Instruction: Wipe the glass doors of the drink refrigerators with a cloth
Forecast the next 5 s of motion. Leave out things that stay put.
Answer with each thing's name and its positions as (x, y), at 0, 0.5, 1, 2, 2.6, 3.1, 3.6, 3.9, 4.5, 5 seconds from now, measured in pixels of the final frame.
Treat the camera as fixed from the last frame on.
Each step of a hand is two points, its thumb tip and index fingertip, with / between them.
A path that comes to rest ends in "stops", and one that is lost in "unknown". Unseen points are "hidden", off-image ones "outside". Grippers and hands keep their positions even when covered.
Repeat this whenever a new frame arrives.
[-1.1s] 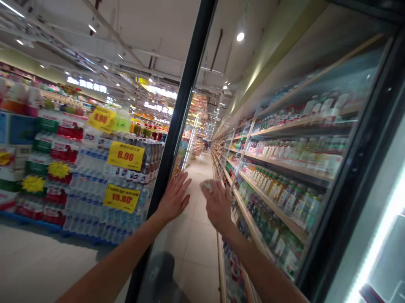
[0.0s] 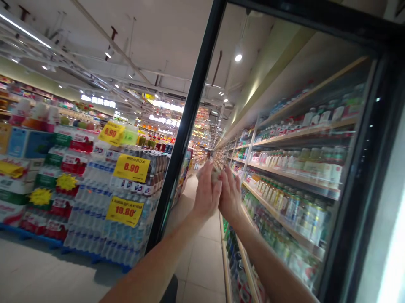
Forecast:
small off-white cloth: (215, 174) (208, 156) (241, 162) (215, 148) (234, 198) (202, 181) (208, 198) (199, 182) (244, 210) (242, 170)
left hand: (219, 185)/(217, 166) (212, 166)/(214, 147) (241, 176)/(248, 167) (229, 168)/(231, 155) (226, 200)/(235, 189) (210, 199)/(215, 187) (206, 211)/(215, 199) (203, 201)/(209, 187) (239, 207)/(251, 197) (238, 179)/(245, 165)
right hand: (219, 189)/(221, 172) (275, 193)/(281, 179) (274, 193)/(280, 180) (274, 193)/(278, 180) (273, 192)/(278, 180) (273, 192)/(277, 180) (274, 192)/(277, 181) (276, 194)/(277, 182) (279, 195)/(281, 182) (277, 195)/(277, 182)

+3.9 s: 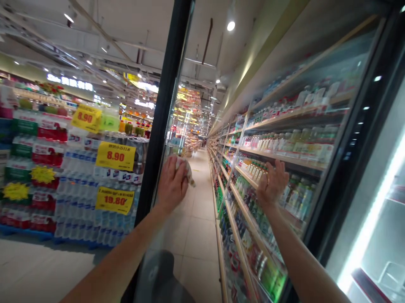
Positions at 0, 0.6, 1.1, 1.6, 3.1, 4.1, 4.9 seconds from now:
small off-white cloth: (184, 167) (231, 194) (231, 152) (185, 141) (200, 156) (210, 175) (228, 165)
left hand: (189, 186)/(194, 172) (227, 191)/(239, 180) (226, 162)/(233, 147) (194, 160)/(199, 143) (202, 171)/(210, 158) (200, 182)/(214, 176) (218, 171)/(232, 162)

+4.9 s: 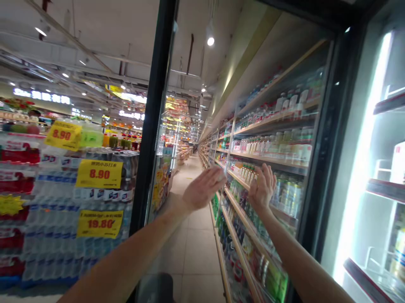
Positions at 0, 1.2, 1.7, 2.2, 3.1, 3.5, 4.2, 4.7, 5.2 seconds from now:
small off-white cloth: (220, 175) (242, 181) (214, 165) (183, 149) (196, 142) (211, 145) (211, 186) (182, 170) (206, 193)
left hand: (210, 182)/(223, 172) (237, 183)/(247, 175) (210, 174)/(220, 163) (191, 169)/(198, 155) (204, 160)/(210, 145) (219, 167)/(226, 154) (205, 194)/(215, 183) (187, 196)/(195, 183) (198, 203)/(211, 194)

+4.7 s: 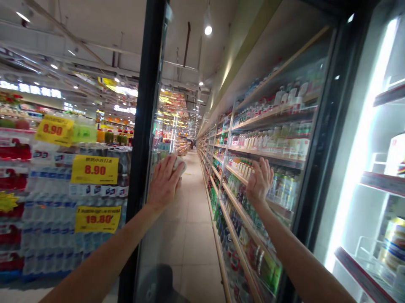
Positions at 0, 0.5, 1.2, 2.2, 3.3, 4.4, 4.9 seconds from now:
small off-white cloth: (178, 164) (203, 187) (211, 139) (236, 186) (262, 165) (291, 153) (290, 173)
left hand: (184, 190)/(192, 177) (195, 197)/(209, 188) (215, 164)/(221, 150) (230, 187)/(242, 179) (193, 198)/(187, 179) (193, 193)/(187, 176) (194, 194)/(189, 177)
right hand: (253, 175)/(253, 162) (253, 174)/(253, 162) (255, 175)/(254, 161) (255, 175)/(254, 162) (258, 168)/(261, 159) (277, 163)/(280, 152) (273, 181)/(277, 169)

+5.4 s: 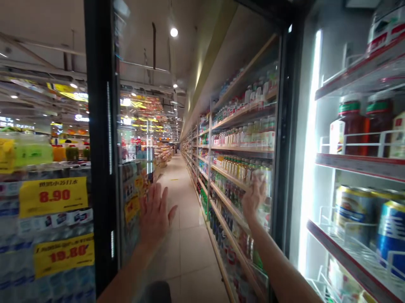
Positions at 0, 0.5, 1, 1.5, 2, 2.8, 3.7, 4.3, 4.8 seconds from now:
small off-white cloth: (258, 178) (253, 178) (261, 192) (242, 189) (230, 194) (249, 199) (245, 197) (231, 174) (222, 172)
left hand: (174, 205)/(166, 190) (175, 207)/(169, 194) (175, 209)/(171, 195) (178, 211)/(173, 195) (178, 210)/(174, 196) (182, 228)/(182, 212) (180, 227)/(181, 211) (175, 211)/(174, 194) (173, 204)/(170, 187)
right hand: (244, 188)/(246, 176) (240, 188)/(242, 175) (246, 196)/(252, 183) (227, 202)/(229, 187) (227, 208)/(227, 194) (236, 212)/(238, 198) (236, 209)/(236, 196) (229, 189)/(229, 175) (230, 183)/(227, 169)

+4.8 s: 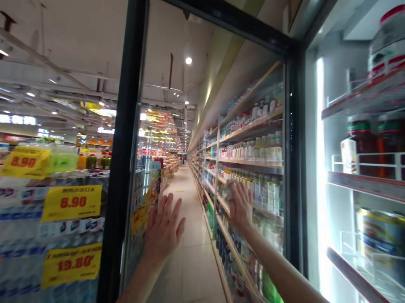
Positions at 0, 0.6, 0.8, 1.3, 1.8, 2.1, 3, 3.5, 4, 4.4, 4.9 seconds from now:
small off-white cloth: (232, 188) (238, 175) (265, 171) (242, 148) (214, 146) (235, 132) (162, 228) (252, 216) (240, 207) (253, 208) (251, 219)
left hand: (183, 217)/(182, 200) (180, 216)/(181, 199) (181, 215)/(181, 199) (179, 214)/(180, 198) (180, 215)/(181, 198) (181, 216)/(181, 199) (146, 239)/(143, 220) (159, 248)/(157, 229) (159, 247)/(158, 230) (165, 243)/(159, 228) (167, 242)/(159, 228)
right hand: (239, 199)/(237, 184) (242, 187)/(241, 173) (257, 176)/(262, 163) (241, 161)/(241, 149) (218, 160)/(215, 147) (226, 145)/(226, 131) (179, 225)/(166, 219) (240, 230)/(242, 214) (229, 223)/(233, 206) (246, 223)/(253, 207) (246, 225)/(251, 209)

